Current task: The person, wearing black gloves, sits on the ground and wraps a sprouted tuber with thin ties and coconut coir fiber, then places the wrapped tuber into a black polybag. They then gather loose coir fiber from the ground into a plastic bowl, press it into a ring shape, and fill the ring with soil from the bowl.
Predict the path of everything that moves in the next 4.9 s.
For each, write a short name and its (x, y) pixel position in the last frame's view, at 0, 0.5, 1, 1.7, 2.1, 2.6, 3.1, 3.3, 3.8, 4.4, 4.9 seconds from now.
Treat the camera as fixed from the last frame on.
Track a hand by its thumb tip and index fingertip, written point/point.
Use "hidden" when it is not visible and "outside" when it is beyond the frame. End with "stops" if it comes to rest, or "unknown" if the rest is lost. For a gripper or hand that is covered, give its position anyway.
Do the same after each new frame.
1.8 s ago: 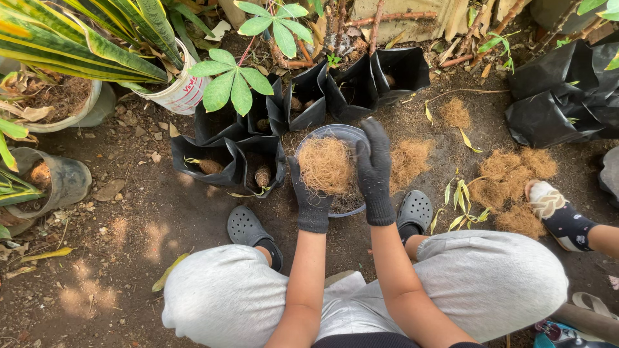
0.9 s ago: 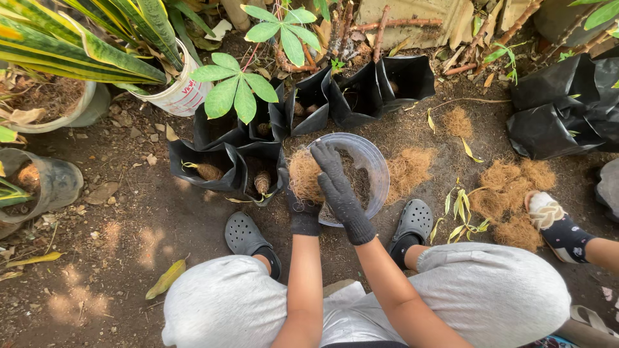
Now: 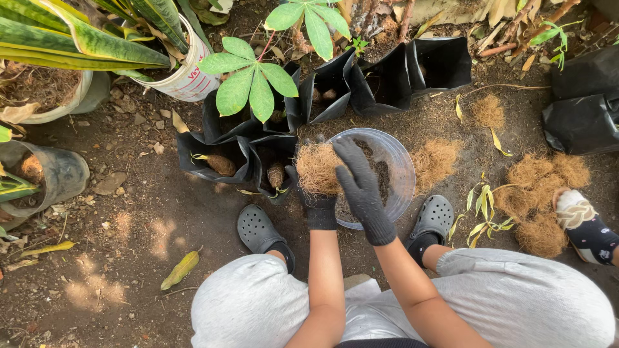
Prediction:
clump of brown coconut coir fiber: (320, 169) (317, 170) (327, 171) (324, 170) hidden hidden hidden hidden hidden (338, 163) (354, 170)
left hand: (279, 160)/(307, 131) (283, 157)/(317, 138) (287, 152)/(313, 131) (292, 142)/(322, 124) unknown
right hand: (335, 162)/(331, 138) (317, 163)/(313, 159) (370, 126)/(362, 133) (342, 158)/(347, 133) (337, 196)/(341, 150) (341, 192)/(345, 186) (370, 168)/(354, 155) (370, 185)/(361, 163) (353, 167)/(345, 141) (344, 170)/(332, 136) (370, 179)/(356, 150)

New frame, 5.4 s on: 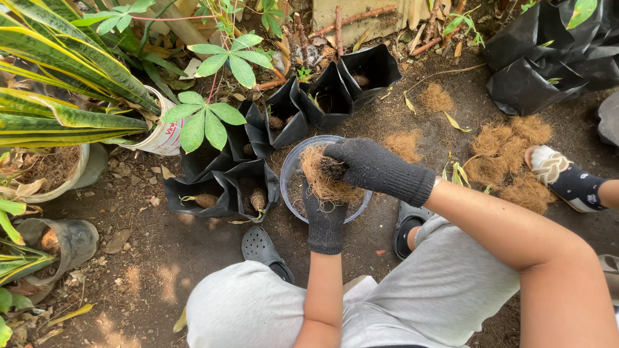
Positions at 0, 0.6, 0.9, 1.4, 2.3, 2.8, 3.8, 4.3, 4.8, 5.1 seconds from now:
clump of brown coconut coir fiber: (327, 175) (322, 177) (321, 177) (320, 177) (312, 180) (269, 182) (299, 177) (270, 181) (269, 185) (272, 186)
left hand: (308, 174)/(322, 156) (334, 182)/(313, 162) (338, 184)/(314, 162) (294, 176)/(306, 158) (322, 178)/(304, 162) (240, 182)/(247, 160) (326, 177)/(303, 160) (242, 174)/(254, 153) (245, 181)/(252, 162) (252, 181)/(256, 161)
right hand: (341, 174)/(323, 156) (339, 174)/(322, 162) (335, 173)/(323, 161) (331, 173)/(320, 161) (328, 172)/(316, 159) (336, 164)/(318, 153) (307, 173)/(298, 165) (321, 176)/(301, 164) (333, 175)/(320, 166) (327, 172)/(314, 164)

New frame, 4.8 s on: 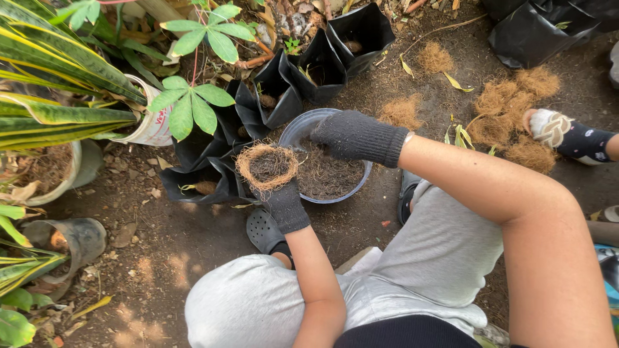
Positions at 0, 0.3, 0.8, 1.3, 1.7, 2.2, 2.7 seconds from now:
clump of brown coconut coir fiber: (268, 166) (270, 167) (287, 160) (293, 155) (277, 161) (264, 169) (258, 176)
left hand: (243, 164)/(248, 144) (249, 164)/(251, 143) (258, 158)/(264, 138) (263, 154)/(270, 134) (256, 159)/(263, 137) (239, 170)/(247, 144) (239, 166)/(246, 141)
right hand: (331, 150)/(318, 142) (325, 147)/(311, 141) (345, 151)/(325, 146) (337, 167)/(322, 165) (357, 180)/(347, 178) (305, 184)/(302, 180) (331, 192)/(323, 186)

